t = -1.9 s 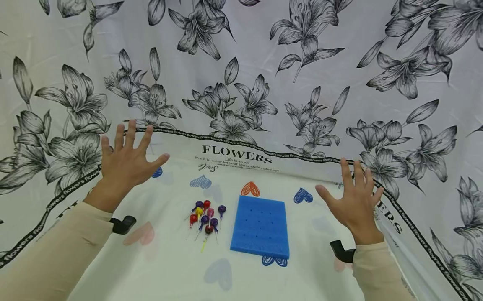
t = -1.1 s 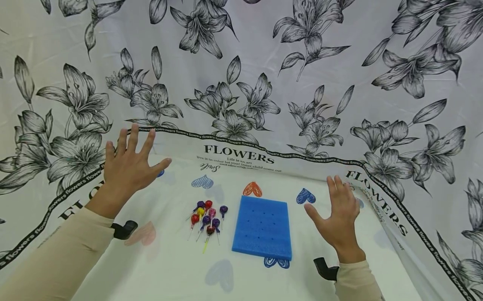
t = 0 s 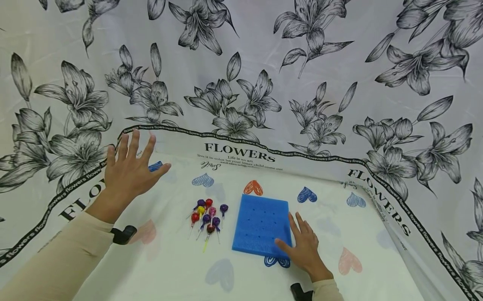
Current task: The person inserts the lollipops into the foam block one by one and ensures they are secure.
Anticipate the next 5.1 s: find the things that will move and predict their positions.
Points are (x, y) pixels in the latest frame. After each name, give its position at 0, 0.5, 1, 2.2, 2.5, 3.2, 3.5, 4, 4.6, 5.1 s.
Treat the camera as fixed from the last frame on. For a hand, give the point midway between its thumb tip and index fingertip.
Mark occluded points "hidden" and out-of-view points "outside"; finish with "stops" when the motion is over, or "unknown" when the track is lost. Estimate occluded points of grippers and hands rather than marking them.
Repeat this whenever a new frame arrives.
left hand: (153, 150) (158, 153) (160, 158) (167, 160) (173, 164) (188, 177) (191, 183) (196, 192) (199, 200) (198, 200)
right hand: (278, 228) (278, 234) (278, 236) stops

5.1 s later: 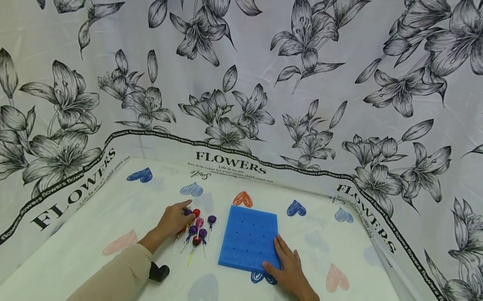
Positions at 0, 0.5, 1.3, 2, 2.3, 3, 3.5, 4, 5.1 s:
purple lollipop: (188, 212) (186, 209) (186, 205) (202, 191) (210, 188) (235, 199) (242, 207) (244, 209) (244, 212)
left hand: (186, 209) (185, 208) (187, 203) (197, 189) (205, 187) (231, 197) (238, 206) (240, 208) (241, 211)

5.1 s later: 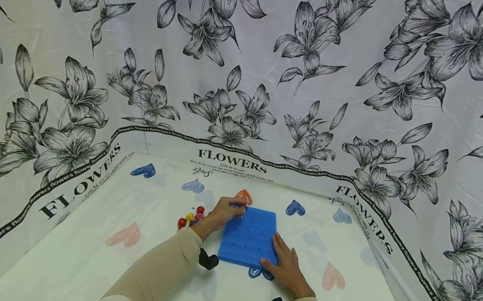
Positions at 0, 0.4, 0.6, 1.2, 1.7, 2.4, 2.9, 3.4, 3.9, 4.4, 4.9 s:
red lollipop: (182, 223) (182, 223) (182, 223) (182, 223) (182, 223) (182, 223) (182, 223) (182, 223) (181, 223) (180, 222) (181, 208)
left hand: (241, 208) (241, 212) (241, 212) (236, 206) (225, 191) (199, 182) (181, 195) (175, 209) (177, 214) (178, 216) (176, 203)

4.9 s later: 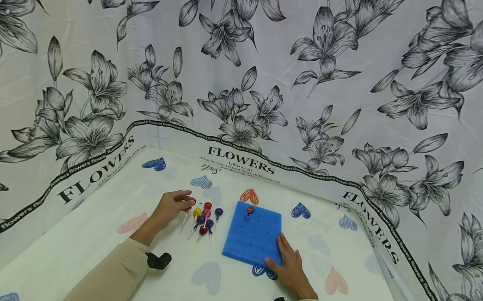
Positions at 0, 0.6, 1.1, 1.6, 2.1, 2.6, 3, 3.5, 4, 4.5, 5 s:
yellow lollipop: (197, 213) (197, 213) (197, 213) (198, 210) (198, 202) (215, 189) (240, 181) (260, 181) (265, 194) (264, 203) (262, 206)
red lollipop: (191, 202) (188, 237) stops
left hand: (186, 198) (195, 200) (192, 205) (194, 210) (195, 201) (212, 188) (236, 179) (257, 181) (262, 194) (261, 203) (259, 207)

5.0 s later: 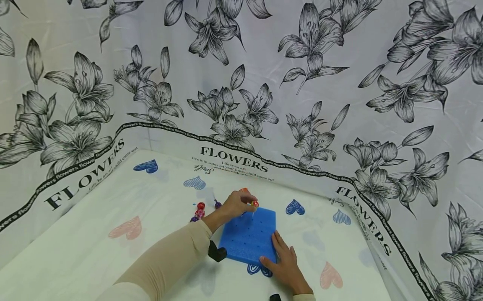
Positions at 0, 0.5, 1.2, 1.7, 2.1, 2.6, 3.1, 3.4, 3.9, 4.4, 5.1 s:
yellow lollipop: (255, 205) (255, 208) (254, 211) (254, 215) stops
left hand: (252, 206) (252, 209) (251, 214) (249, 207) (229, 193) (196, 200) (184, 219) (181, 225) (180, 232) (180, 237) (179, 232)

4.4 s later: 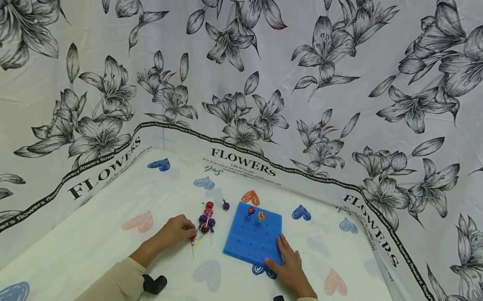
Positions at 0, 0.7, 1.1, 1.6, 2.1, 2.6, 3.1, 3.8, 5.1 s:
red lollipop: (192, 236) (192, 233) (193, 221) (220, 198) (247, 193) (263, 192) (272, 199) (273, 208) (271, 214)
left hand: (190, 233) (189, 228) (192, 219) (217, 199) (245, 194) (260, 192) (270, 200) (271, 209) (269, 216)

